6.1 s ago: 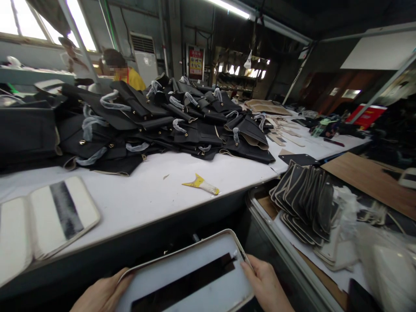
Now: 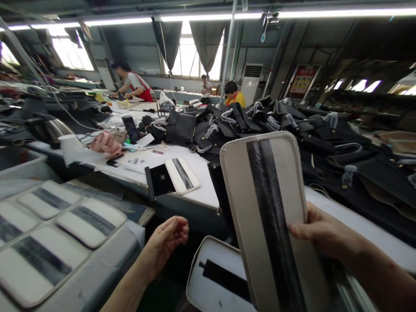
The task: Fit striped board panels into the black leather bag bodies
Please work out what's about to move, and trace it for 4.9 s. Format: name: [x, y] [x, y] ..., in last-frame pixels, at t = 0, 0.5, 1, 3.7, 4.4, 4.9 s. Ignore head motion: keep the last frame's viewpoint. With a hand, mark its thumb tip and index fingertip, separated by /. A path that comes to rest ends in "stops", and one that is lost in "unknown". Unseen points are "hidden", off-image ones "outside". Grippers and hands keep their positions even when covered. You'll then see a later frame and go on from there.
black leather bag body: [220, 277] [218, 292] hidden [253, 288] [259, 302] [258, 299]
white board panel with dark stripe: [270, 225] [285, 259] [280, 286] [255, 285] [259, 292] [258, 290]
left hand: [181, 222]/[187, 226] [208, 254]/[209, 261] unknown
right hand: [292, 232]/[270, 221] [320, 281]/[295, 269] [313, 306]/[317, 301] [209, 284]/[202, 262] [210, 287]/[206, 254] [207, 286]/[206, 254]

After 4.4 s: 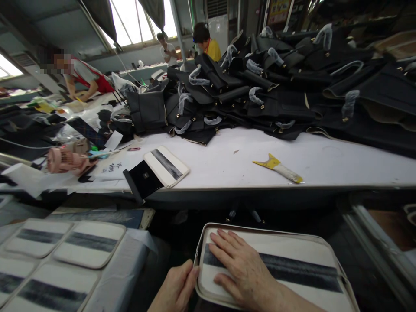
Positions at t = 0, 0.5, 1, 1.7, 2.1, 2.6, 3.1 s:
black leather bag body: [273, 272] [272, 271] [275, 271] [278, 274] [283, 275] stops
white board panel with dark stripe: [272, 268] [270, 265] [274, 266] [278, 268] stops
left hand: [201, 267]/[193, 288] [202, 261]/[193, 283] [204, 256]/[200, 255] [204, 256]/[203, 257] [207, 260]/[208, 248] [206, 261]/[208, 246] [210, 256]/[215, 255]

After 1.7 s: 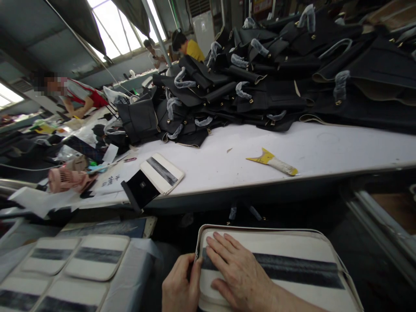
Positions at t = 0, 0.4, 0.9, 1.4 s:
left hand: [199, 262]/[199, 262] [200, 266]/[203, 254] [201, 266]/[204, 251] [205, 261]/[210, 260]

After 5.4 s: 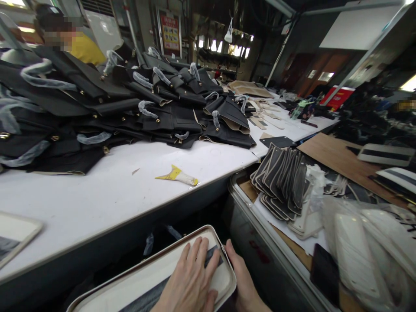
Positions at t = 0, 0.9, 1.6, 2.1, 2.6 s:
black leather bag body: [159, 282] [172, 269] [165, 273] [156, 278] [151, 279]
white board panel with dark stripe: [162, 289] [173, 280] [164, 285] [158, 291] [154, 291]
left hand: [213, 293]/[220, 254] [204, 290]/[218, 251] [207, 286]/[214, 253] [214, 293]/[218, 255] [214, 284]/[215, 254]
right hand: [225, 246]/[214, 244] [226, 256]/[217, 249] [219, 270]/[214, 251] [217, 253]/[222, 259] [212, 260]/[219, 247]

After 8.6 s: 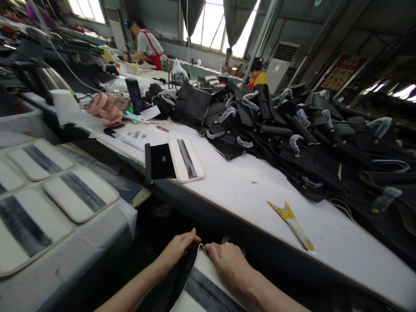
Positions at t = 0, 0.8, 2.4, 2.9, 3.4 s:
black leather bag body: [198, 269] [249, 285] outside outside outside
white board panel with dark stripe: [208, 296] outside outside outside outside
left hand: [199, 228]/[203, 245] [220, 260]/[216, 257] outside outside outside
right hand: [209, 250]/[206, 256] [275, 297]/[258, 280] unknown

